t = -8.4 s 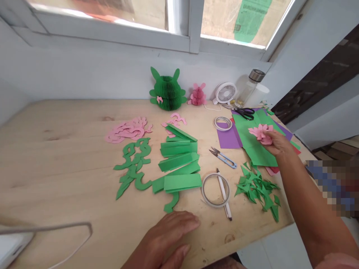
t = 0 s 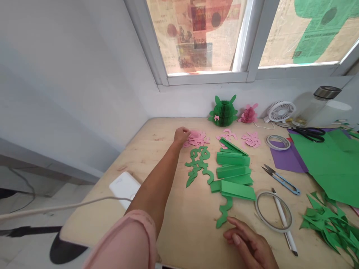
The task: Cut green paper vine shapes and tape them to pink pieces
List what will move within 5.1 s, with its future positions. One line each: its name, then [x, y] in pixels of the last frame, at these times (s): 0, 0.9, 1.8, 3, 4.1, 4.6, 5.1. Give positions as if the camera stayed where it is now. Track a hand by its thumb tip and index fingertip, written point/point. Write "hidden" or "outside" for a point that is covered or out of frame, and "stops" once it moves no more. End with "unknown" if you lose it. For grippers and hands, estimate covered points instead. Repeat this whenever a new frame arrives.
curly pink paper cutouts: [227, 135] [227, 135] [227, 135] [227, 135] [227, 135] [224, 145] [237, 132]
small pink paper piece: [189, 135] [216, 143] [247, 232] [227, 233] [223, 226] stops
left hand: [190, 133]/[189, 133] [212, 139]/[209, 138] [246, 216]/[247, 211] [222, 235]/[223, 242] [221, 229]/[221, 236] stops
right hand: [234, 237]/[224, 223] [234, 235]/[225, 221] [247, 236]/[244, 241] [250, 158]/[247, 153] [237, 157]/[235, 159] [230, 153]/[227, 151] [234, 140]/[231, 136]

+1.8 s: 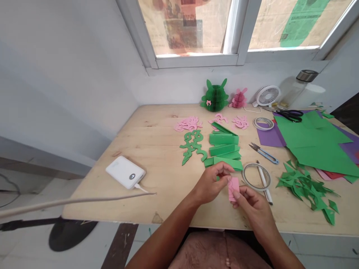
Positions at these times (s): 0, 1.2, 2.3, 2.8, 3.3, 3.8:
curly pink paper cutouts: [219, 120] [219, 120] [219, 120] [215, 127] [227, 115] [229, 119]
small pink paper piece: [233, 189] [217, 194] [214, 191] stops
left hand: [233, 178]/[234, 175] [214, 195]/[215, 201] [212, 192]/[213, 198] stops
right hand: [233, 191]/[230, 197] [238, 136]/[235, 132] [226, 136]/[225, 139] [220, 133]/[218, 133] [225, 122]/[222, 120] [219, 137]/[216, 138]

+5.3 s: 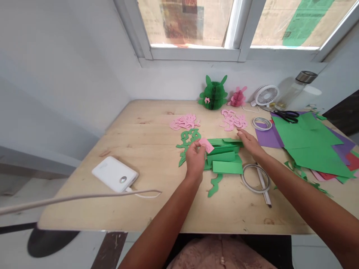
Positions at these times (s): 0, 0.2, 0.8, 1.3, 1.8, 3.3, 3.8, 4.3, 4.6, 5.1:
small pink paper piece: [206, 145] [209, 144] [216, 142] [208, 183] [207, 168] [205, 186] stops
stack of folded green paper strips: [224, 155] [224, 155] [227, 159] [225, 156] [224, 151] [224, 147] stops
pile of green paper scraps: [306, 180] [306, 180] [306, 180] [306, 180] [306, 180] [298, 187] [302, 189] [300, 192] [294, 189] [307, 193]
right hand: [238, 132]/[235, 128] [234, 133]/[230, 129] [230, 136]/[226, 131] [236, 183]/[225, 175] [226, 173]/[218, 168] [300, 182]/[295, 173] [307, 166]/[300, 158] [285, 174]/[283, 160] [283, 188]/[278, 175] [300, 174]/[297, 169]

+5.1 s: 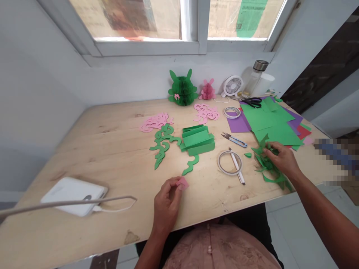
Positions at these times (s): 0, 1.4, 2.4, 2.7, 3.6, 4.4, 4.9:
spiky pink paper cutout bunch: [211, 114] [211, 114] [211, 114] [211, 114] [211, 114] [205, 110] [204, 111]
small pink paper piece: [182, 183] [169, 167] [183, 141] [183, 137] [186, 130] [176, 138] [176, 138]
pile of green paper scraps: [270, 164] [260, 156] stops
left hand: [182, 186]/[183, 185] [170, 167]/[168, 171] [184, 142]/[182, 144] [185, 137]/[182, 140] [186, 130]/[184, 133] [176, 138]/[175, 142] [176, 138]/[176, 141]
right hand: [265, 150]/[263, 147] [269, 153]/[275, 139] [204, 128]/[206, 121] [209, 129]/[211, 121] [209, 120]/[208, 116] [205, 114]/[206, 120] [203, 116]/[205, 122]

